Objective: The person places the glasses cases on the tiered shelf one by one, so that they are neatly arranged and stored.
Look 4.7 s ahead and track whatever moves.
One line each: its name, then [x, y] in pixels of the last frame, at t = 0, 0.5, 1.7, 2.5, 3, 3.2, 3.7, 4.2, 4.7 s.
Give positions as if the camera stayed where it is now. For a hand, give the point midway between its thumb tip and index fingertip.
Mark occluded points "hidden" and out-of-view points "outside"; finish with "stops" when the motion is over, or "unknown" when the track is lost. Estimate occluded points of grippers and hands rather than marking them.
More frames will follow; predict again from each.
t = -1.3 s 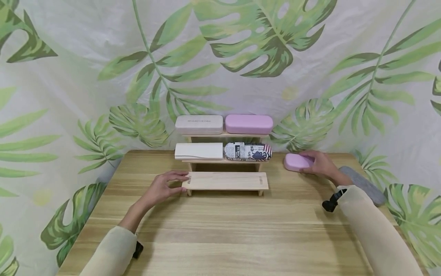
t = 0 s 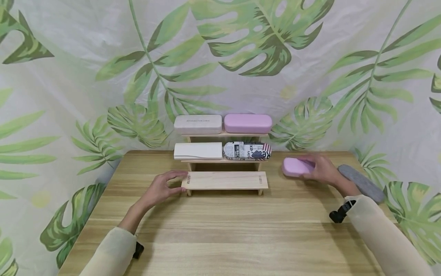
pink glasses case: [301, 168] [301, 174] [276, 187] [266, 187] [257, 187] [253, 187] [244, 184] [238, 183] [231, 181]
right hand: [290, 166] [289, 172] [265, 186] [255, 186] [247, 187] [243, 186] [233, 184] [226, 183] [219, 180]

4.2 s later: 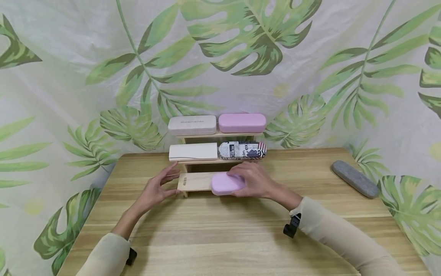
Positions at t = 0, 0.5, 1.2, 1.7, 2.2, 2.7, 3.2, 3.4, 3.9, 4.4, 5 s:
pink glasses case: [234, 182] [227, 181] [220, 180] [214, 180] [208, 180] [205, 179] [203, 179] [202, 179] [200, 179] [197, 178] [195, 178]
right hand: [221, 183] [214, 180] [207, 180] [201, 180] [196, 180] [191, 179] [194, 179] [197, 179] [195, 179] [192, 178] [190, 178]

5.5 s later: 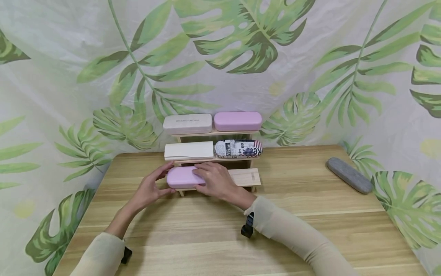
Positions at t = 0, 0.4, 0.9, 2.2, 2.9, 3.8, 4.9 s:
right hand: [186, 177] [186, 177] [187, 177] [213, 177] [236, 173] [261, 168] [291, 166]

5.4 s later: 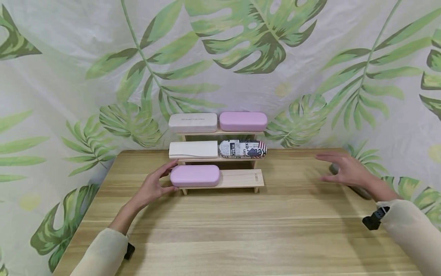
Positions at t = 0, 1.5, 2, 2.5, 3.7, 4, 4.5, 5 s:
gray felt glasses case: [352, 179] [352, 179] [352, 180] [351, 180] [351, 183] [349, 183] [345, 183] [339, 182]
right hand: [308, 168] [332, 172] [334, 174] [333, 174] [335, 179] [334, 180] [330, 181] [323, 180]

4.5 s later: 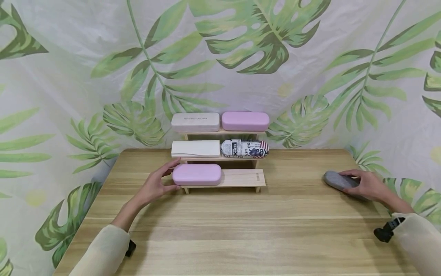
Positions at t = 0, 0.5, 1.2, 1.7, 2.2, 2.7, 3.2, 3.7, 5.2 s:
gray felt glasses case: [347, 184] [341, 182] [328, 179] [318, 175] [306, 174] [295, 174] [286, 173] [277, 173] [258, 178]
right hand: [331, 181] [325, 180] [313, 178] [303, 175] [293, 174] [282, 174] [273, 173] [265, 173] [245, 180]

